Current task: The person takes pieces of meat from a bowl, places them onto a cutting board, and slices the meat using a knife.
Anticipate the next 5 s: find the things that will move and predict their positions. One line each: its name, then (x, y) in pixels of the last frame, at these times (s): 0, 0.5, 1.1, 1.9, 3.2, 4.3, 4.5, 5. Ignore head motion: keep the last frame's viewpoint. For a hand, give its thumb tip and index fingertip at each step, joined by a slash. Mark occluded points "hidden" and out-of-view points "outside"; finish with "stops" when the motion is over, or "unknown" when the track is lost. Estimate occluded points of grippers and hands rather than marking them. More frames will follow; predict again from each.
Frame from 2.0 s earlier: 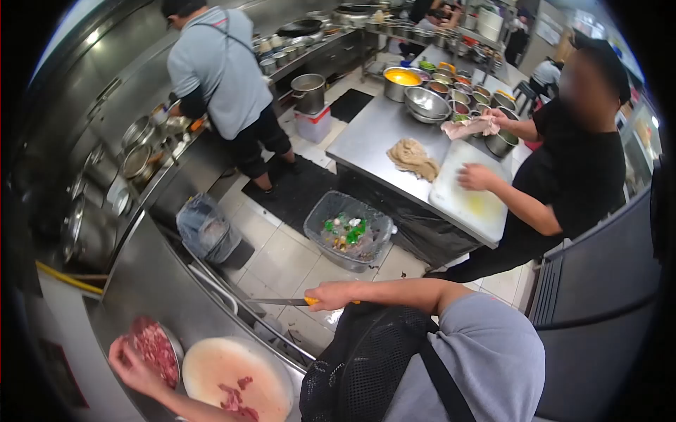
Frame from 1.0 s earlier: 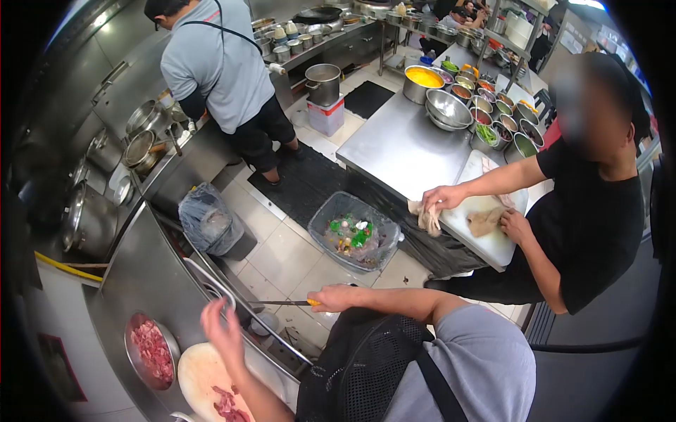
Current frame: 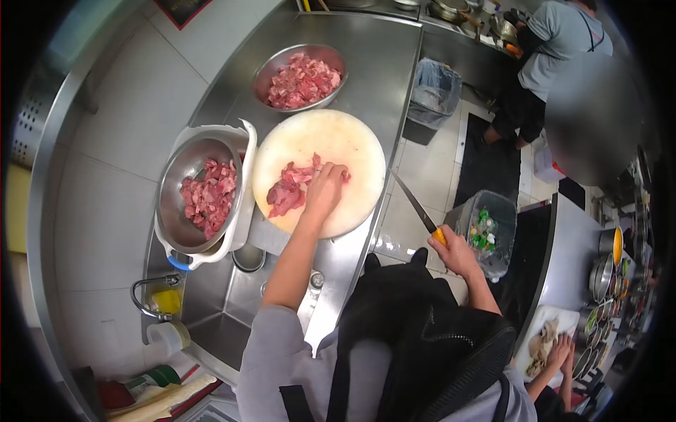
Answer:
knife with yellow handle: (425, 218) (441, 216) (449, 220) (448, 222) (372, 169) (450, 225) (450, 234) (470, 232)
pink piece of raw meat: (306, 174) (304, 174) (320, 136) (342, 167) stops
left hand: (342, 180)/(344, 173) (296, 180)/(293, 168) (314, 112)/(327, 120) (321, 137)/(318, 129) (337, 189)/(330, 178) (486, 179)/(481, 172) (527, 221)/(527, 213) (478, 177)/(481, 166)
right hand: (431, 242)/(439, 234) (446, 240)/(452, 234) (453, 245)/(459, 238) (452, 245)/(459, 239) (387, 188)/(392, 178) (451, 241)/(457, 236) (451, 250)/(455, 246) (471, 252)/(475, 248)

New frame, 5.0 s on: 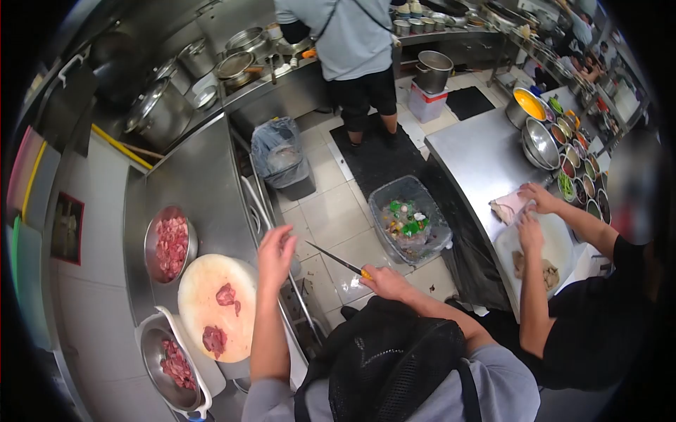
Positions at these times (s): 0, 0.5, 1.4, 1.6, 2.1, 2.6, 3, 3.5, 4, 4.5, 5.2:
knife with yellow handle: (349, 266) (319, 278) (323, 274) (326, 278) (301, 280) (318, 284) (311, 286) (304, 287) (311, 285) (310, 286) (320, 268)
left hand: (294, 239)/(290, 228) (232, 312)/(214, 303) (236, 301)/(222, 290) (230, 295)/(225, 289) (227, 309)/(219, 303) (215, 298)/(220, 301) (215, 304)/(220, 300) (225, 304)/(221, 300) (208, 302)/(208, 299) (183, 300)/(180, 295) (188, 313)/(189, 312)
right hand: (362, 280)/(367, 272) (331, 291)/(336, 282) (334, 292)/(341, 282) (334, 291)/(340, 281) (318, 295)/(321, 283) (333, 301)/(337, 288) (327, 302)/(330, 289) (319, 300)/(322, 288) (326, 301)/(330, 289) (326, 302)/(330, 290) (334, 285)/(338, 275)

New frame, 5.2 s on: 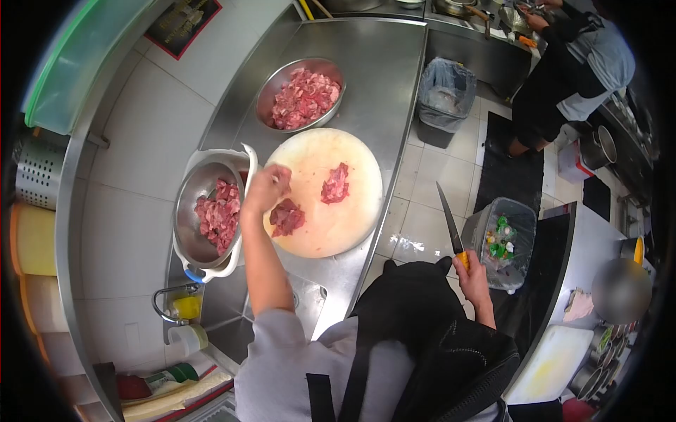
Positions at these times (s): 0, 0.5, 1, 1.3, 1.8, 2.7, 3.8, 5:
knife with yellow handle: (454, 234) (432, 228) (441, 238) (426, 237) (388, 236) (379, 228) (357, 209) (368, 225)
pink piece of raw meat: (336, 184) (333, 178) (324, 172) (338, 191) (335, 199) (330, 203) (330, 195) (324, 216)
left hand: (288, 178)/(289, 177) (339, 191)/(339, 179) (319, 170)/(317, 163) (331, 194)/(325, 187) (332, 206)/(324, 201) (323, 214)/(318, 209) (332, 206)/(328, 201) (319, 225)/(317, 220)
right hand: (455, 260)/(462, 253) (438, 252)/(445, 241) (443, 264)/(450, 256) (430, 262)/(438, 252) (398, 257)/(406, 246) (392, 248)/(403, 239) (374, 228)/(383, 219) (386, 244)/(397, 234)

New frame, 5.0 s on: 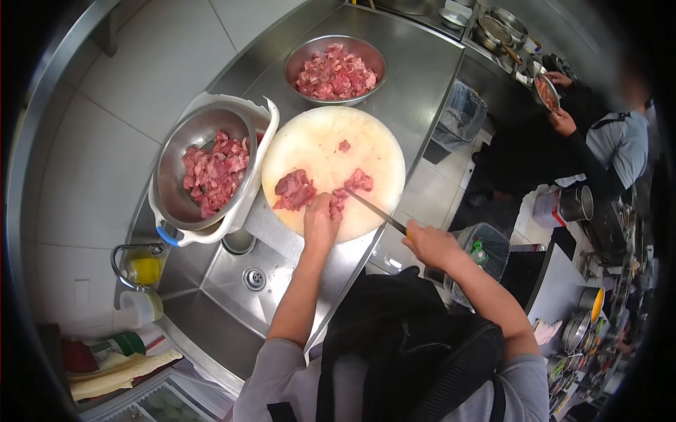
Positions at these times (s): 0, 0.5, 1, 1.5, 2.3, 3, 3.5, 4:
knife with yellow handle: (389, 218) (392, 227) (425, 228) (456, 257) (451, 270) (443, 255) (452, 242) (470, 214)
pink piece of raw meat: (340, 198) (344, 209) (335, 192) (358, 139) hidden hidden hidden hidden
small scrap of raw meat: (344, 146) (344, 146) (344, 146) (344, 146) (344, 146) (344, 146) (348, 134) (337, 172)
left hand: (332, 207)/(333, 201) (331, 220)/(331, 214) (333, 189)/(335, 183) (367, 129)/(368, 128) outside (347, 100)/(343, 90) (349, 147)/(353, 136) (350, 169)/(346, 167)
right hand: (405, 241)/(415, 233) (409, 249)/(419, 242) (434, 253)/(446, 245) (452, 278)/(459, 274) (447, 290)/(457, 287) (441, 278)/(451, 276) (451, 262)/(461, 257) (476, 232)/(480, 224)

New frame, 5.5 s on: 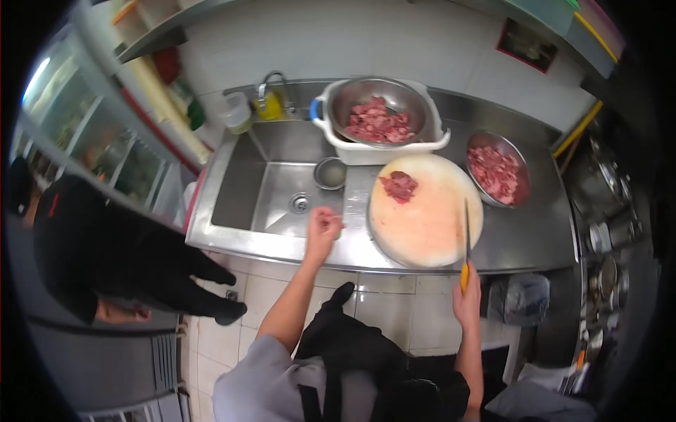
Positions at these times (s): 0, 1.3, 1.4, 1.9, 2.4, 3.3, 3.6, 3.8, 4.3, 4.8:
knife with yellow handle: (467, 253) (447, 215) stops
left hand: (337, 219)/(330, 211) (470, 341)/(484, 339) (472, 364)/(488, 363) (479, 327)/(481, 325) (474, 297)/(472, 306) (470, 350)/(460, 358) (457, 383)/(462, 381) (458, 393)/(460, 391) (477, 399)/(471, 404) (475, 399)/(478, 400)
right hand: (460, 284)/(471, 261) (372, 390)/(384, 399) (375, 398)/(385, 406) (397, 386)/(408, 388) (393, 363)/(405, 362) (363, 378)/(371, 379) (373, 390)/(381, 391) (374, 394)/(382, 394) (391, 399)/(399, 399) (393, 393)/(401, 393)

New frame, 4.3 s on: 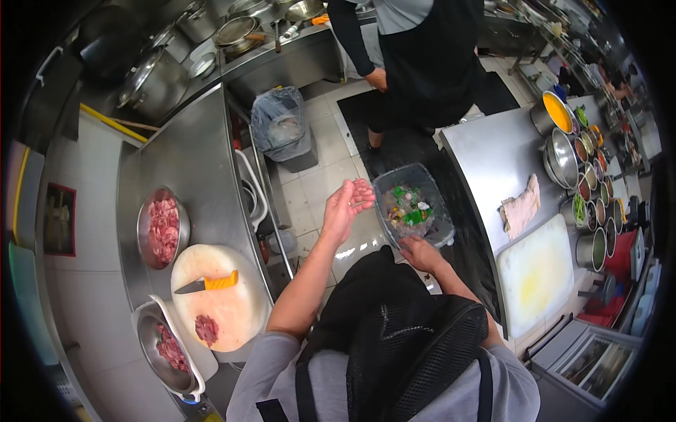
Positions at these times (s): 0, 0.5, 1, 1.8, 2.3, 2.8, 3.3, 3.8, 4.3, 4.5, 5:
left hand: (352, 183)/(364, 182) (342, 203)/(341, 201) (343, 236)/(343, 235) (343, 252)/(345, 243) (341, 236)/(342, 233) (342, 200)/(344, 195) (358, 189)/(357, 183) (325, 181)/(347, 175) (334, 211)/(336, 206) (282, 231)/(294, 223) (201, 294)/(206, 278)
right hand: (402, 252)/(401, 242) (393, 256)/(392, 245) (379, 265)/(378, 251) (347, 254)/(345, 249) (354, 236)/(354, 232) (390, 225)/(390, 220) (413, 232)/(412, 229) (411, 236)/(412, 231) (405, 246)/(404, 242) (395, 249)/(395, 245) (384, 257)/(384, 252)

